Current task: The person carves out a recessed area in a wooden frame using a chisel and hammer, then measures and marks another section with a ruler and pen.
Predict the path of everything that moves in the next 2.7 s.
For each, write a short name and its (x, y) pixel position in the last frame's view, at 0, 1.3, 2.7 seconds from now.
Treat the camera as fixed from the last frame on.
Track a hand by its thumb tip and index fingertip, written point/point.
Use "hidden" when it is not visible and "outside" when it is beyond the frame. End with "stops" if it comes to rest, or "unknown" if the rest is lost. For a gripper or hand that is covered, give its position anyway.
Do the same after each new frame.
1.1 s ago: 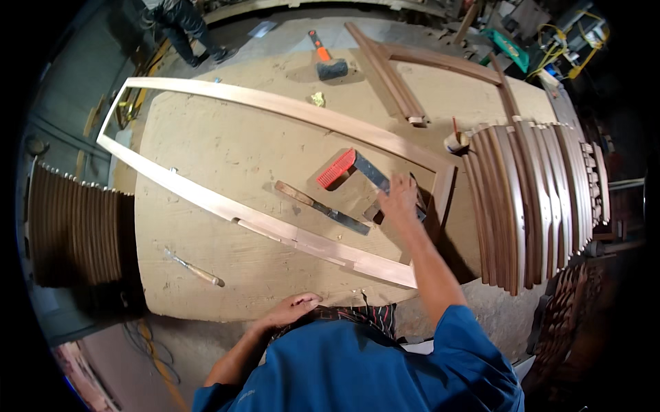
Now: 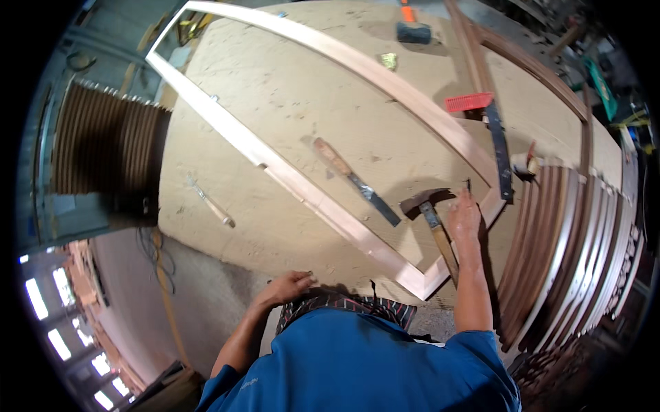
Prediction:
wide flat chisel with wooden handle: (356, 181) (380, 179) (465, 127)
small chisel with pale handle: (211, 204) (242, 182) (474, 114)
marking pen: (468, 187) (384, 170) (424, 231)
left hand: (312, 281)/(311, 284) (247, 175)/(249, 169) (287, 191)/(290, 160)
right hand: (451, 207)/(462, 194) (368, 168)/(375, 172) (421, 236)/(440, 220)

